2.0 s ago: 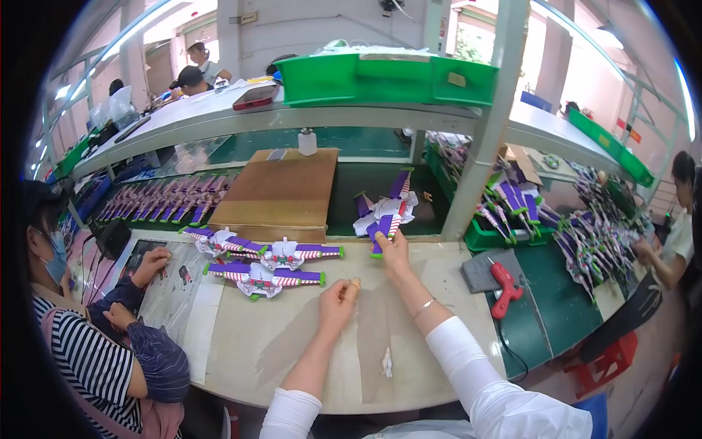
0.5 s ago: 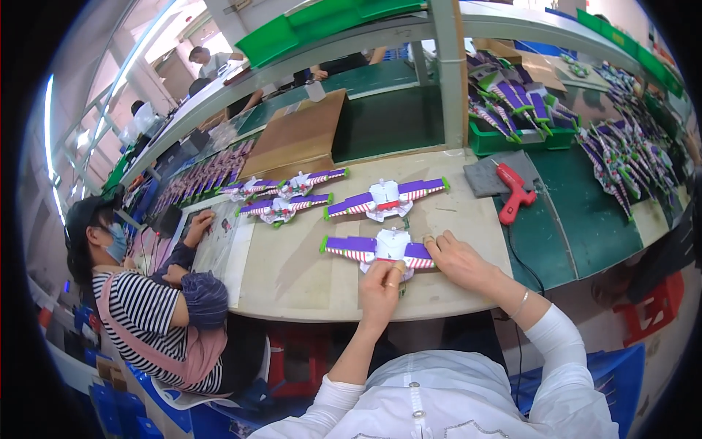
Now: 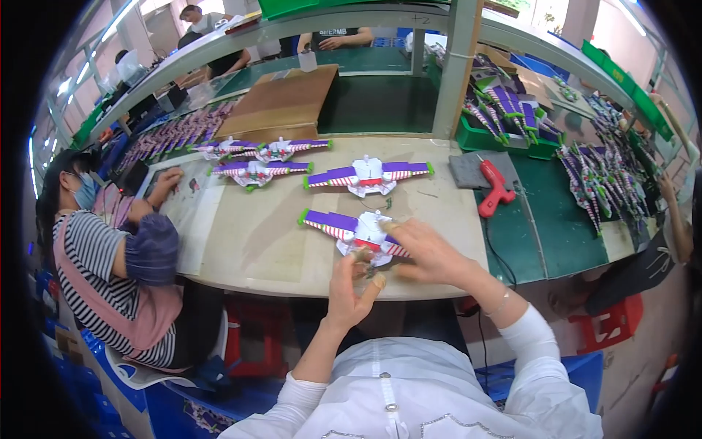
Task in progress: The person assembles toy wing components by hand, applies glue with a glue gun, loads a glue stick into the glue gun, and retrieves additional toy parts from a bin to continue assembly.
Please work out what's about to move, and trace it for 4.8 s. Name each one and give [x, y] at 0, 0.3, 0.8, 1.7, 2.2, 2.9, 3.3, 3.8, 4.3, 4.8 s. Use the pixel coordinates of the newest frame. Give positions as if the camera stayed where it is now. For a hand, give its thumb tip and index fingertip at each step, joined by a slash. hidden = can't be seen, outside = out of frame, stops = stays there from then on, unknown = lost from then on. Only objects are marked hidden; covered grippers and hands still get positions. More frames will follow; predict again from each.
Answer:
purple and white toy wing: [367, 236] [361, 235] [371, 225] [370, 222] [362, 223] [346, 218] [341, 214] [328, 211] [289, 201] [279, 198]
left hand: [381, 277]/[368, 259] [375, 297]/[350, 266] [369, 290]/[361, 283] [375, 272]/[367, 269] [378, 270]/[366, 262] [368, 269]/[363, 272] [364, 266]/[361, 267] [366, 274]/[362, 274] [368, 277]/[364, 276] [369, 281]/[363, 277]
right hand: [399, 265]/[386, 228] [387, 278]/[376, 251] [381, 275]/[376, 248] [378, 273]/[377, 257] [381, 266]/[383, 263] [373, 253]/[382, 251] [374, 252]/[380, 249] [375, 257]/[374, 253] [381, 261]/[377, 254] [386, 265]/[375, 256]

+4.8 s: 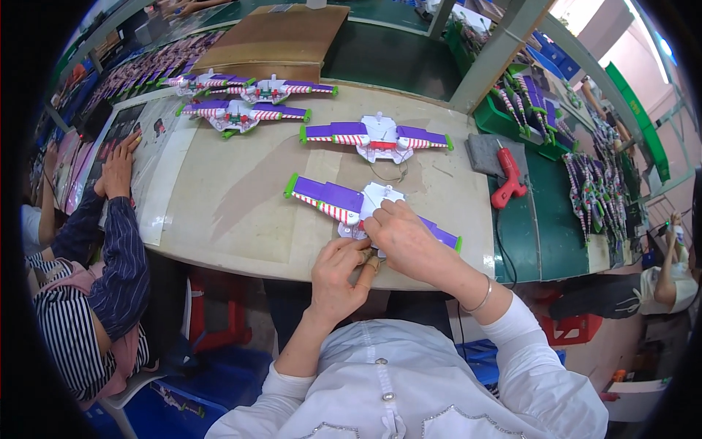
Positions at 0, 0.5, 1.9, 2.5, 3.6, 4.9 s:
purple and white toy wing: [375, 210] [346, 224] [129, 168] stops
purple and white toy wing: [378, 138] [378, 138] [377, 202] [377, 200] [377, 203] [363, 194]
left hand: [369, 265]/[364, 260] [316, 257]/[298, 221] [353, 210]/[356, 216] [364, 254]/[352, 252] [373, 236]/[365, 238] [336, 222]/[322, 178]
right hand: [389, 246]/[380, 236] [383, 210]/[377, 196] [414, 222]/[407, 194] [388, 232]/[389, 205] [381, 220]/[385, 215] [374, 218]/[373, 211]

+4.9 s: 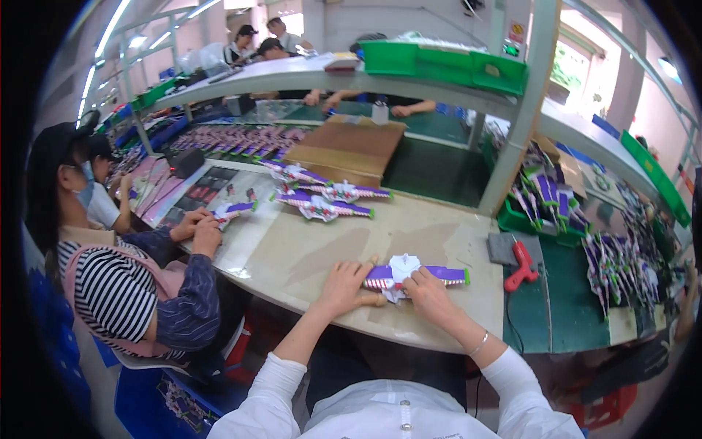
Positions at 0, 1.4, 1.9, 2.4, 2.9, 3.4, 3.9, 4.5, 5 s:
purple and white toy wing: [403, 275] [269, 228] stops
bunch of purple and white toy wings: [320, 193] [320, 193] [319, 197] [317, 200] [323, 189] [296, 174] [325, 182] [411, 243] [419, 248]
left hand: [380, 293]/[374, 259] [310, 211]/[292, 216] [315, 213]/[300, 213] [311, 215]/[299, 215] [299, 214]/[303, 219] [304, 214]/[314, 212] [329, 220]/[330, 220] [395, 279]/[400, 276] [406, 281]/[406, 276]
right hand: [409, 295]/[409, 289] [393, 216]/[396, 199] [372, 213]/[378, 203] [345, 237]/[351, 211] [369, 227]/[369, 206] [317, 195]/[324, 178] [335, 215]/[345, 197] [402, 281]/[411, 279] [422, 286]/[435, 273]

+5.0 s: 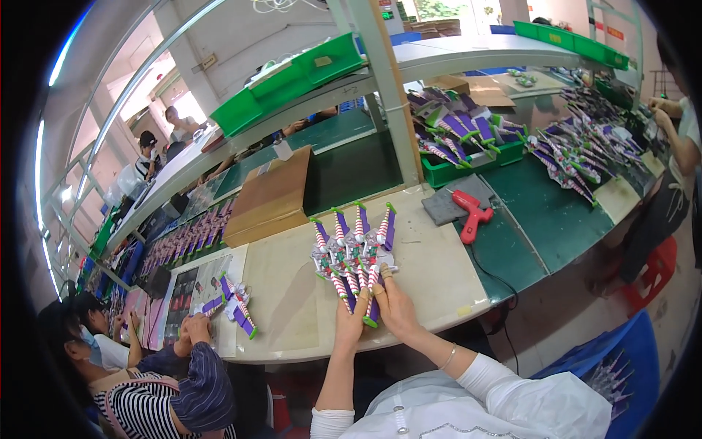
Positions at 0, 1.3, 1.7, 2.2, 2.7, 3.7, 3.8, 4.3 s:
bunch of purple and white toy wings: [353, 257] [349, 263] [348, 261] [345, 262] [342, 262] stops
red glue gun: [472, 214] [468, 213] [455, 212] [400, 258] [401, 257] [405, 237] [404, 238] [381, 244]
left hand: [361, 290]/[362, 285] [366, 306]/[347, 296] [370, 303]/[347, 292] stops
right hand: [377, 287]/[386, 267] [479, 212]/[474, 222] [450, 229]/[452, 228] [406, 280]/[409, 269] [408, 279]/[408, 263] [411, 259]/[414, 241] [411, 260]/[414, 240] [391, 264]/[389, 243]

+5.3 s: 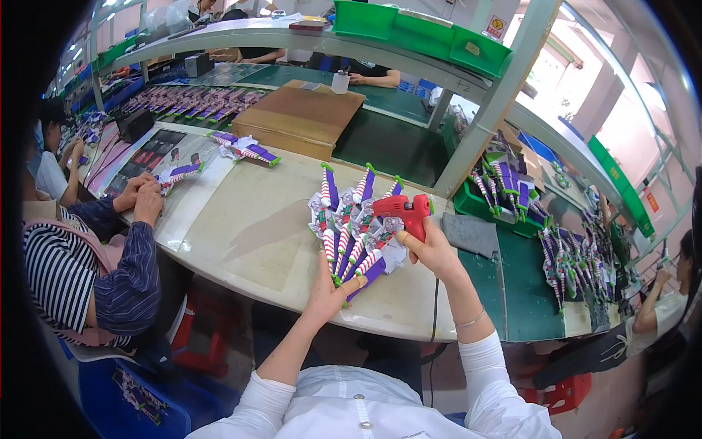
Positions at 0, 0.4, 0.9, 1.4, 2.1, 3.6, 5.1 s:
red glue gun: [408, 212] [409, 210] [405, 213] [398, 212] [379, 212] [373, 201] [352, 197]
right hand: [398, 233]/[404, 216] [400, 232]/[406, 214] [399, 234]/[411, 213] [392, 235]/[400, 220] [376, 239]/[383, 216] [371, 225]/[381, 208] [347, 219]/[356, 208]

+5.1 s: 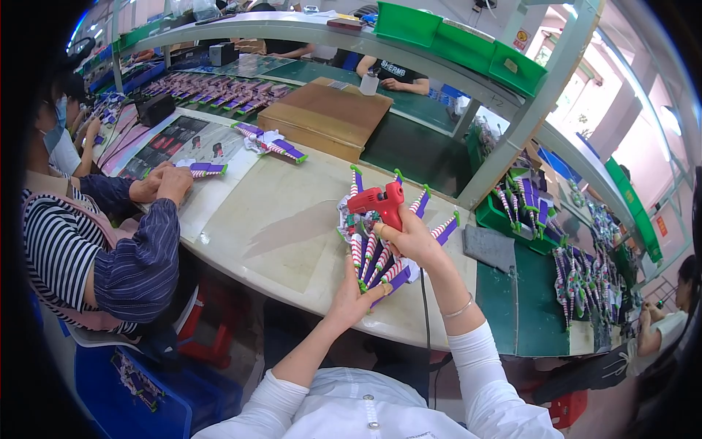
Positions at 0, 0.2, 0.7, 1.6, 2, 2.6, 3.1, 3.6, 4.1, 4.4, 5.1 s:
bunch of purple and white toy wings: [384, 225] [382, 225] [386, 225] [378, 236] [405, 242] [544, 301] [553, 281] [551, 282] [564, 286] stops
red glue gun: [383, 203] [383, 202] [388, 211] [486, 256] stops
left hand: [388, 286]/[365, 256] [387, 287]/[364, 257] [386, 284]/[363, 256] [380, 296]/[360, 261] [388, 318]/[383, 279] [418, 326]/[422, 298] [412, 324]/[414, 304] [414, 325]/[417, 314] [415, 324]/[418, 313] [415, 316]/[420, 310] [421, 113]/[418, 110]
right hand: [375, 224]/[384, 213] [375, 224]/[384, 215] [382, 218]/[379, 229] [367, 273]/[372, 257] [382, 284]/[391, 264] [524, 342]/[546, 324] [553, 307]/[559, 304] [561, 292]/[570, 299] [516, 305]/[524, 302] [471, 300]/[479, 296] [384, 248]/[396, 235]

